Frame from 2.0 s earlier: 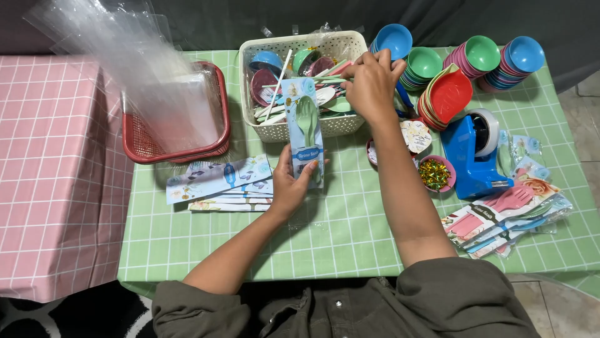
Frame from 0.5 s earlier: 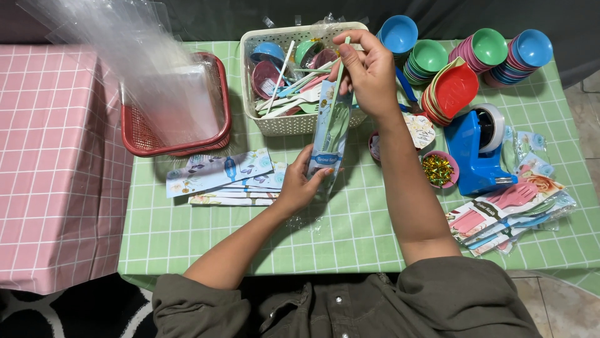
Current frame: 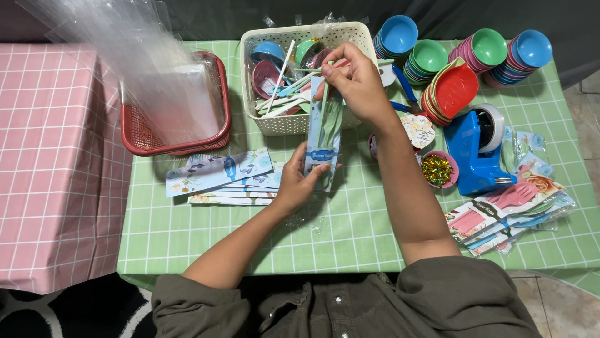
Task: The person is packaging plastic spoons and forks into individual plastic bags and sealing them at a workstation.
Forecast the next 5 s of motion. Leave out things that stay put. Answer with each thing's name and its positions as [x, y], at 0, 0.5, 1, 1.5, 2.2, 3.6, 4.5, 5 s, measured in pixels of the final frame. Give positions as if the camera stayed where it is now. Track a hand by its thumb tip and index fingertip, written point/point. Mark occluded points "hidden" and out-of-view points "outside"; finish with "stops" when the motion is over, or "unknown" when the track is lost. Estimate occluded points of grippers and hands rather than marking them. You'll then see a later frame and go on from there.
floral packet of green cutlery: [323, 134] [307, 126] [307, 128] [321, 136] [325, 135] [322, 135] [322, 136] [335, 154]
green chopstick: [321, 120] [303, 129] [303, 130] [316, 136] hidden hidden hidden hidden
green chopstick: hidden [344, 69] [340, 62] [398, 15] [344, 37] [316, 87] [315, 135] [328, 155]
left hand: [328, 165]/[320, 142] [317, 155]/[309, 136] [318, 156]/[311, 139] [325, 165]/[319, 142] [328, 167]/[320, 141] [324, 165]/[322, 140] [325, 169]/[323, 140] [342, 185]/[339, 148]
right hand: [322, 66]/[325, 67] [345, 61]/[341, 60] [332, 65]/[332, 63] [387, 21]/[388, 6] [332, 44]/[334, 61] [309, 88]/[308, 27] [319, 65]/[317, 49] [357, 117]/[369, 89]

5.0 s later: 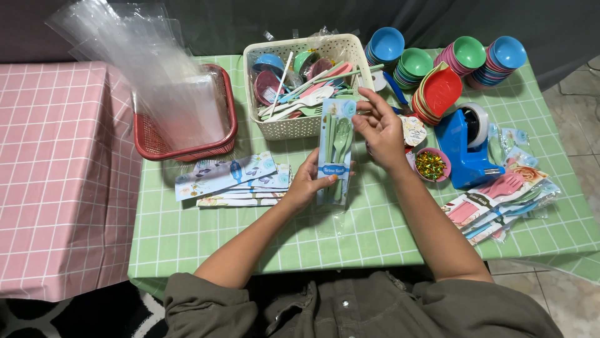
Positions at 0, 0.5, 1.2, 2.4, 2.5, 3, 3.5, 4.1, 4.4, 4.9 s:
floral packet of green cutlery: [336, 152] [337, 175] [331, 174] [330, 146] [329, 146] [324, 147] [326, 147] [321, 143] stops
left hand: [343, 181]/[339, 146] [346, 186]/[345, 150] [335, 173]/[326, 139] [309, 128]/[318, 134] [307, 128]/[316, 134] [305, 133]/[307, 135] [318, 128]/[319, 122] [309, 125]/[312, 118] [306, 126]/[306, 122] [317, 128]/[311, 121]
right hand: [354, 117]/[363, 91] [350, 130]/[351, 122] [365, 120]/[376, 109] [347, 156]/[347, 159] [346, 155]/[346, 158] [343, 154]/[340, 158] [342, 157]/[336, 162] [335, 171]/[330, 168] [332, 171]/[330, 173] [333, 171]/[333, 175]

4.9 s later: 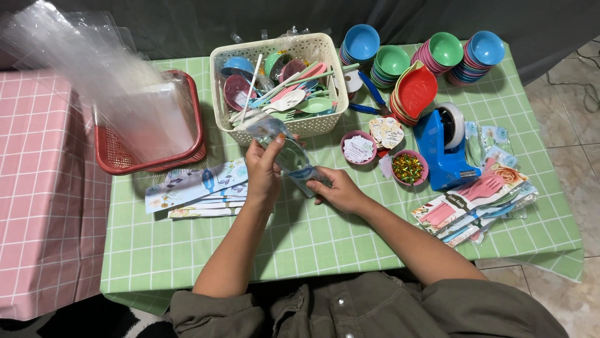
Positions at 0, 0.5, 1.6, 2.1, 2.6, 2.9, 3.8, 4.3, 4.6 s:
floral packet of green cutlery: [290, 155] [289, 155] [289, 154] [288, 157] [307, 178] [327, 192] [320, 199] stops
left hand: [282, 137]/[278, 129] [279, 130]/[273, 125] [285, 142]/[289, 132] [287, 135]/[292, 133] [296, 140]/[304, 152] [315, 145]/[322, 139] [301, 150]/[306, 141] [301, 152]/[305, 147] [300, 153]/[307, 153]
right hand: [303, 180]/[304, 184] [306, 181]/[302, 178] [311, 173]/[302, 176] [306, 176]/[298, 183] [322, 166]/[316, 164] [336, 150]/[338, 164] [335, 153]/[332, 144] [343, 151]/[332, 148] [334, 151]/[335, 154]

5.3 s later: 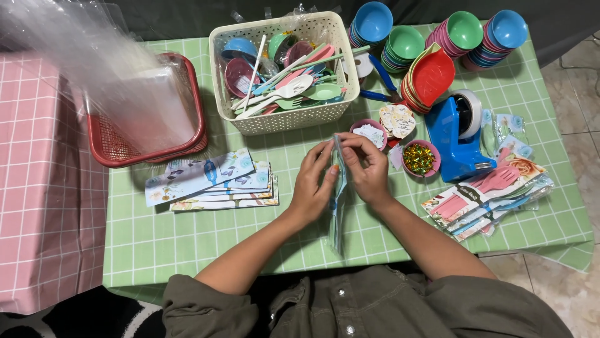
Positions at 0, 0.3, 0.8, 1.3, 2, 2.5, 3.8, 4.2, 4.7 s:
floral packet of green cutlery: [337, 192] [319, 192] [315, 188] [317, 194] [318, 202] [319, 189] stops
left hand: [335, 166]/[334, 140] [314, 149]/[324, 149] [300, 148]/[307, 153] [302, 162]/[310, 164] [307, 166]/[315, 173] [306, 148]/[316, 141] [303, 149]/[313, 147] [304, 148]/[314, 147] [305, 148]/[311, 132]
right hand: [343, 147]/[340, 147] [320, 166]/[318, 153] [329, 127]/[325, 123] [271, 97]/[267, 94] [263, 106]/[264, 104] [323, 157]/[323, 153] [316, 157]/[315, 150] [313, 155]/[313, 125] [314, 176]/[314, 151]

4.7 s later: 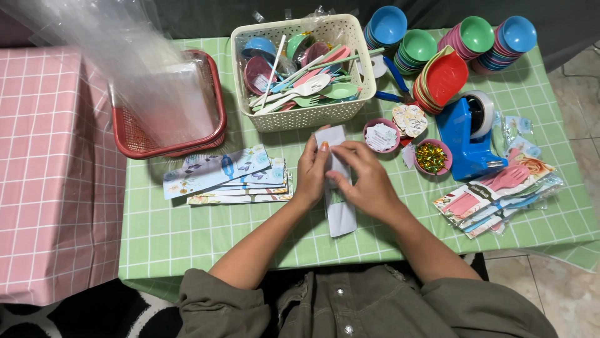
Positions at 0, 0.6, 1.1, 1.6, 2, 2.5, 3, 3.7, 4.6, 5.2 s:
floral packet of green cutlery: [337, 181] [420, 191] [502, 184] [489, 189] stops
clear plastic bag: hidden hidden hidden hidden hidden hidden hidden [100, 85] [346, 190] [326, 214]
left hand: [322, 144]/[327, 129] [354, 166]/[356, 144] [351, 171]/[349, 151] [337, 160]/[340, 147] [177, 109]/[155, 92] [138, 95]/[114, 92] [149, 83]/[117, 84] [124, 85]/[120, 88] [321, 133]/[311, 122] [312, 148]/[314, 145]
right hand: [332, 171]/[332, 146] [434, 191]/[420, 168] [508, 180]/[529, 170] unknown

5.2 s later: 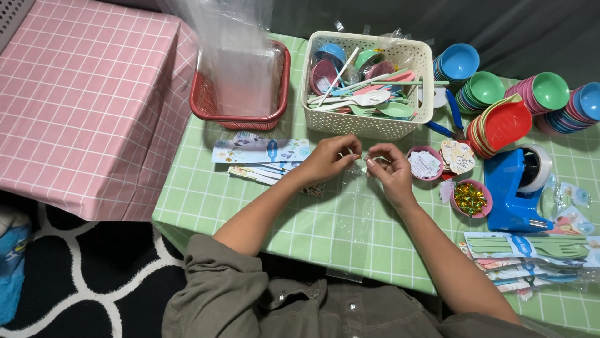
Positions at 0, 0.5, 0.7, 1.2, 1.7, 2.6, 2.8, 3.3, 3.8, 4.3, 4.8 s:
clear plastic bag: [352, 221] [341, 224] [334, 223] [316, 214] [315, 221] [341, 228] [342, 232] [346, 236] [348, 237] [346, 232] [355, 225]
blue floral backing card: [262, 151] [262, 151] [262, 151] [297, 167] [312, 134] [400, 149] [401, 149] [394, 153] [391, 152] [396, 151] [404, 141]
left hand: [358, 155]/[360, 152] [336, 152]/[338, 140] [310, 165]/[312, 136] [335, 151]/[329, 121] [288, 100]/[286, 122] [345, 138]/[359, 147] [342, 145]/[363, 149] [358, 174]/[361, 154] [352, 174]/[362, 157] [352, 174]/[357, 170] [353, 166]/[352, 166]
right hand: [368, 161]/[371, 149] [361, 167]/[367, 169] [358, 168]/[366, 176] [356, 167]/[358, 186] [350, 174]/[348, 179] [388, 145]/[379, 166] [388, 147]/[375, 161] [388, 153]/[372, 163] [382, 156]/[372, 162] [387, 153]/[376, 160] [401, 135]/[406, 142]

